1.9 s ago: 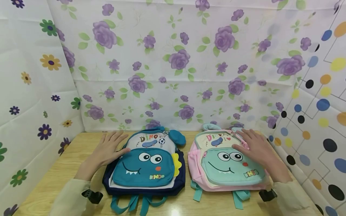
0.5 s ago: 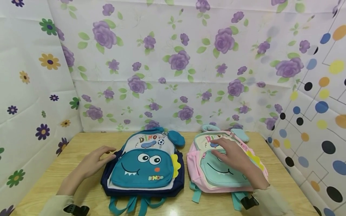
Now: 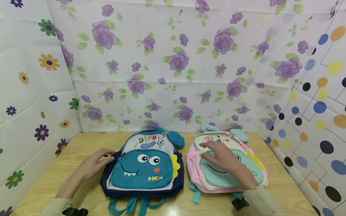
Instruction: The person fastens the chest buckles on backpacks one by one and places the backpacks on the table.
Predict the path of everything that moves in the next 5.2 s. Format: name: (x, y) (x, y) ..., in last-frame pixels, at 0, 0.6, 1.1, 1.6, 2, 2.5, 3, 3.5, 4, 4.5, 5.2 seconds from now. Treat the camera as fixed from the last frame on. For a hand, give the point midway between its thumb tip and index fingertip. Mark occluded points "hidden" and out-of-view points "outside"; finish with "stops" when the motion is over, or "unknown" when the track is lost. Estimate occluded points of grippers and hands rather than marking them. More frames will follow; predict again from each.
navy and teal dinosaur backpack: (144, 164) (144, 164) (144, 164) (144, 164) (143, 164) (142, 163) (140, 163) (138, 161) (136, 159) (134, 157) (131, 155)
left hand: (114, 153) (112, 155) (113, 156) (113, 156) (114, 157) (114, 154) (113, 149) (112, 144) (113, 138) (113, 133) (119, 125)
right hand: (198, 149) (186, 153) (180, 156) (173, 163) (171, 167) (168, 170) (164, 169) (163, 169) (160, 170) (158, 171) (152, 173)

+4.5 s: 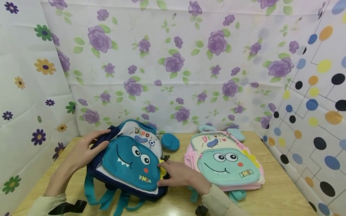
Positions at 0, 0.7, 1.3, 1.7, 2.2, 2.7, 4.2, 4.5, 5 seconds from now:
navy and teal dinosaur backpack: (132, 159) (128, 157) (127, 156) (126, 156) (125, 155) (127, 155) (135, 158) (136, 157) (139, 158)
left hand: (110, 135) (116, 127) (122, 121) (126, 119) (128, 117) (136, 117) (151, 119) (155, 119) (158, 122)
right hand: (155, 172) (150, 174) (145, 174) (142, 175) (138, 175) (133, 176) (161, 149) (164, 144) (168, 141)

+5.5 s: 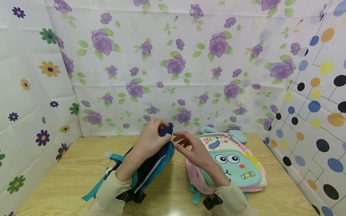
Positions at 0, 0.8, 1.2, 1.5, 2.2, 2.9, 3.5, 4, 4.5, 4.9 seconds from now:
navy and teal dinosaur backpack: (146, 160) (151, 160) (151, 160) (151, 161) (151, 163) (159, 166) (156, 166) (149, 165) (146, 166) (146, 166)
left hand: (167, 130) (178, 138) (181, 140) (183, 143) (184, 148) (169, 146) (137, 149) (126, 154) (126, 157) (126, 158)
right hand: (172, 139) (178, 136) (180, 138) (181, 141) (184, 146) (188, 153) (188, 157) (182, 159) stops

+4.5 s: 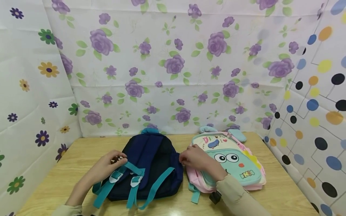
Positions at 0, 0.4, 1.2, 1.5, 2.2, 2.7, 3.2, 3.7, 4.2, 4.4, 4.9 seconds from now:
right hand: (179, 161) (181, 161) (172, 157) (166, 158) (150, 162) (143, 165) (139, 168) (138, 171) (138, 171) (138, 171) (141, 172)

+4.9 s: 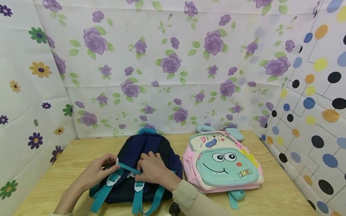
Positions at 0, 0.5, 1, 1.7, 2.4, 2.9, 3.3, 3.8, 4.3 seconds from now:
left hand: (120, 162) (117, 163) (119, 161) (126, 160) (135, 159) (136, 162) (138, 161) (140, 163) (142, 165)
right hand: (138, 174) (146, 172) (153, 166) (152, 162) (148, 164) stops

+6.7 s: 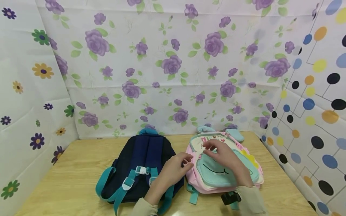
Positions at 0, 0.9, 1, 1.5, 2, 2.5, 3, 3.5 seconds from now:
left hand: (190, 158) (198, 159) (198, 160) (200, 163) stops
right hand: (200, 148) (227, 143) (230, 143) (238, 145) (239, 147) (238, 148) (237, 147) (239, 144)

